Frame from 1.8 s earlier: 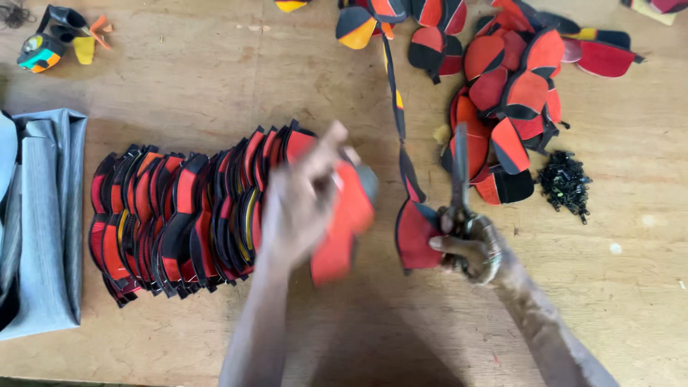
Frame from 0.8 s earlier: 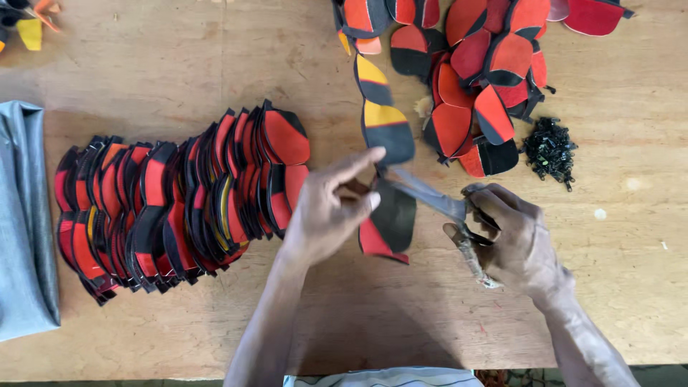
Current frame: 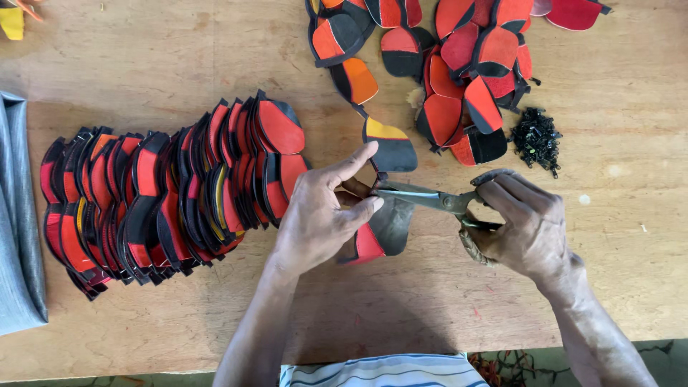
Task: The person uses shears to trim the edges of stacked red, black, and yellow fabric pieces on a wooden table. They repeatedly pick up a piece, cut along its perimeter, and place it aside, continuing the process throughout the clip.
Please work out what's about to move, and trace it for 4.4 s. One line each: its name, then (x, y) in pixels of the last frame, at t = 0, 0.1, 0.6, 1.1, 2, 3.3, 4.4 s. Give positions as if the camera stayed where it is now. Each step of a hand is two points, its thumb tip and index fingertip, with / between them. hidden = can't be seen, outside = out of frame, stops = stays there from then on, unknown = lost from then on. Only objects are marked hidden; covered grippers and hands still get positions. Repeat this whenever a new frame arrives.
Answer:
crimson and black two-lobed piece: (378, 234) (379, 236) (383, 234) (384, 235) (387, 238) (364, 223) (365, 226)
right hand: (473, 218)/(482, 193) (476, 215)/(487, 196) (474, 202)/(488, 189) (477, 202)/(492, 189) (473, 188)/(486, 186) (460, 217)/(475, 205) (453, 215)/(468, 201)

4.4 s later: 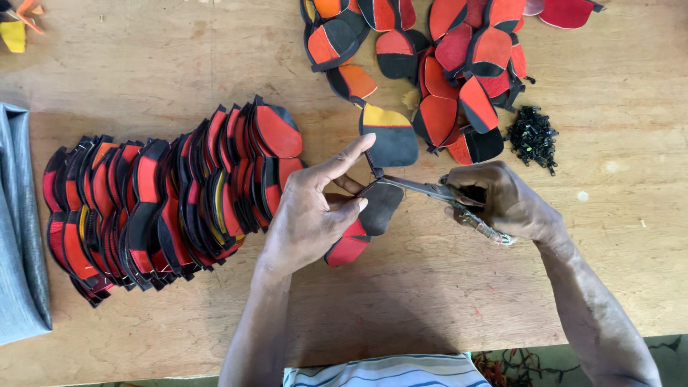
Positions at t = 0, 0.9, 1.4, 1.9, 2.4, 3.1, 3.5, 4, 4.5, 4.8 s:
metal shears with wrapped handles: (443, 193) (458, 163) (426, 198) (467, 195) (443, 190) (446, 188) (450, 181) (447, 177) (457, 159) (455, 154)
crimson and black two-lobed piece: (363, 224) (356, 233) (304, 155) (297, 143) stops
yellow and black two-lobed piece: (371, 106) (400, 168) (383, 180) (383, 206) (382, 225) (377, 221) (393, 230) (387, 221) (380, 209) (373, 207)
orange two-lobed piece with black edges: hidden (356, 75) (354, 65) (377, 78) (368, 99) (362, 92) (373, 99) (373, 96) (368, 93) (366, 95)
left hand: (363, 206)/(369, 135) (358, 201)/(356, 157) (327, 122)/(307, 99) (377, 182)/(381, 127) (379, 191)/(375, 119) (372, 185)/(366, 117) (377, 191)/(375, 122) (378, 189)/(373, 111) (368, 181)/(364, 107) (367, 182)/(362, 110)
right hand: (451, 214)/(465, 200) (427, 201)/(430, 176) (407, 238)/(416, 222) (454, 219)/(462, 208) (466, 209)/(477, 181) (474, 209)/(486, 178) (477, 183)/(488, 168) (473, 186)/(478, 163) (482, 173)/(498, 152) (488, 166)/(499, 147)

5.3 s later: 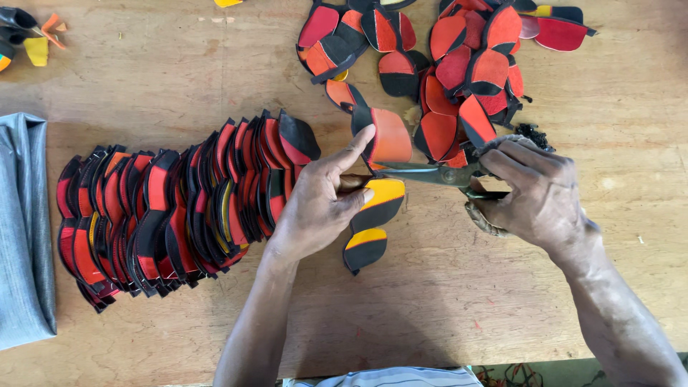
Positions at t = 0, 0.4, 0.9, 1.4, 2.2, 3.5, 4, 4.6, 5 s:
metal shears with wrapped handles: (447, 175) (445, 177) (448, 182) (454, 181) (437, 201) (471, 164) (396, 211) (451, 230) (449, 209)
yellow and black two-lobed piece: (372, 224) (373, 227) (372, 226) (374, 226) (370, 231) (414, 272) (298, 171) (307, 161) (307, 161)
orange two-lobed piece with black edges: (369, 117) (368, 116) (367, 116) (369, 117) (374, 121) (407, 171) (372, 196) (416, 245) (390, 230)
half orange, half black two-lobed piece: hidden hidden hidden hidden hidden (360, 106) (353, 94) (409, 113) (384, 127)
left hand: (370, 194)/(366, 127) (372, 195)/(369, 126) (372, 202)/(374, 129) (371, 203)/(372, 131) (366, 211)/(382, 140) (403, 244)/(428, 189) (328, 147)/(314, 103) (406, 203)/(403, 154) (384, 190)/(382, 144)
right hand: (479, 186)/(488, 168) (475, 194)/(481, 168) (475, 194)/(481, 175) (473, 190)/(483, 177) (450, 217)/(460, 204) (433, 202)/(454, 183) (388, 229)/(403, 224) (423, 266)/(440, 251) (448, 229)/(467, 206)

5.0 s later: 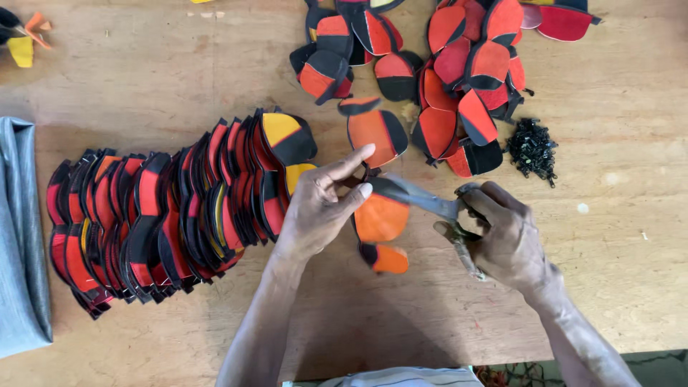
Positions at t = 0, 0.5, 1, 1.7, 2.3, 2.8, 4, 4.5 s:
metal shears with wrapped handles: (443, 207) (431, 198) (440, 192) (443, 188) (446, 177) (457, 173) (451, 187) (444, 187)
orange two-lobed piece with black edges: (382, 231) (379, 231) (381, 231) (377, 230) (373, 224) (372, 222) (367, 216) (363, 214)
left hand: (375, 190)/(372, 142) (369, 192)/(366, 139) (374, 198)/(367, 139) (371, 200)/(370, 136) (370, 199)/(372, 139) (367, 195)/(368, 137) (364, 194)/(374, 139) (358, 190)/(365, 132)
right hand: (442, 228)/(461, 204) (454, 218)/(462, 189) (465, 203)/(476, 185) (452, 188)/(469, 183) (476, 193)/(482, 171) (479, 186)/(491, 168) (453, 200)/(466, 187) (458, 197)/(462, 188)

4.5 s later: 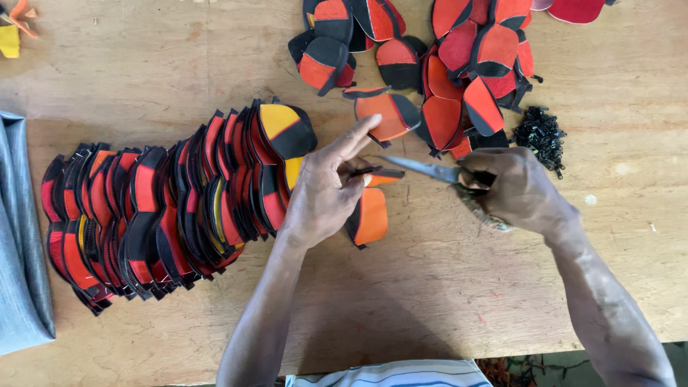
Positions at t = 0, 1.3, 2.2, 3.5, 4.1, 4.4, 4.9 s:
metal shears with wrapped handles: (451, 175) (474, 94) hidden (449, 120) (519, 61) (563, 39) (502, 76)
orange two-lobed piece with black edges: (369, 202) (305, 149) stops
half orange, half black two-lobed piece: (383, 110) (394, 264) (375, 271) (406, 225) (422, 211) (439, 187) (407, 179)
red, crimson and black two-lobed piece: hidden (420, 157) (429, 166) (390, 136) (417, 104) (434, 78) (400, 85)
chain of linked red and black pieces: (394, 40) (375, 48) (454, 37) (373, 54) (410, 31) (469, 2) (448, 16)
left hand: (364, 178)/(372, 117) (426, 231)/(422, 226) (407, 222)/(412, 204) (402, 197)/(395, 171) (393, 176)/(411, 156) (421, 167)/(433, 129) (399, 162)/(400, 103)
right hand: (465, 185)/(470, 176) (438, 123)/(453, 123) outside (416, 139)/(429, 137) (447, 112)/(484, 97) (461, 88)/(519, 70) (472, 120)/(506, 115)

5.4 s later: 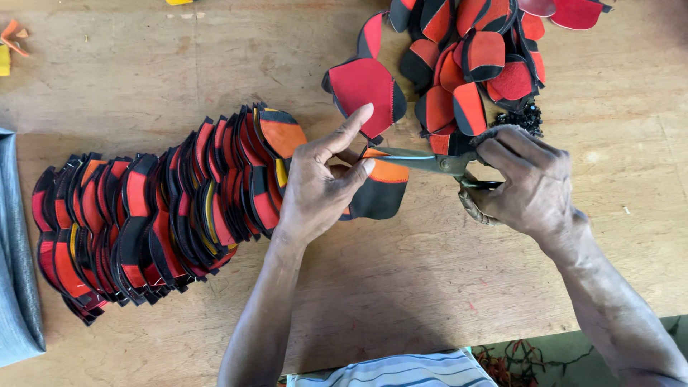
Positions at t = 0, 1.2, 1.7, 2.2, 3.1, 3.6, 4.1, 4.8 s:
metal shears with wrapped handles: (447, 164) (458, 145) (446, 151) (466, 160) (504, 94) (474, 166) (428, 205) (471, 184)
half orange, half black two-lobed piece: (377, 188) (375, 192) (377, 191) (383, 180) (440, 255) (297, 162) (289, 141) (289, 141)
red, crimson and black two-lobed piece: (365, 82) (369, 87) (374, 88) (382, 92) (456, 156) (422, 203) (389, 215) (379, 230)
chain of linked red and black pieces: (414, 27) (414, 27) (414, 27) (414, 27) (386, 68) (401, 79) (397, 73) (390, 94)
left hand: (373, 165)/(367, 105) (370, 171)/(361, 104) (374, 174)/(368, 104) (367, 180)/(367, 108) (441, 230)/(465, 165) (274, 118)/(261, 68) (384, 165)/(370, 130) (378, 191)/(385, 137)
right hand: (477, 181)/(484, 157) (488, 160)/(500, 141) (480, 160)/(491, 143) (479, 177)/(487, 161) (491, 137)/(483, 130) (439, 218)/(454, 205) (404, 241)/(418, 223) (459, 207)/(482, 182)

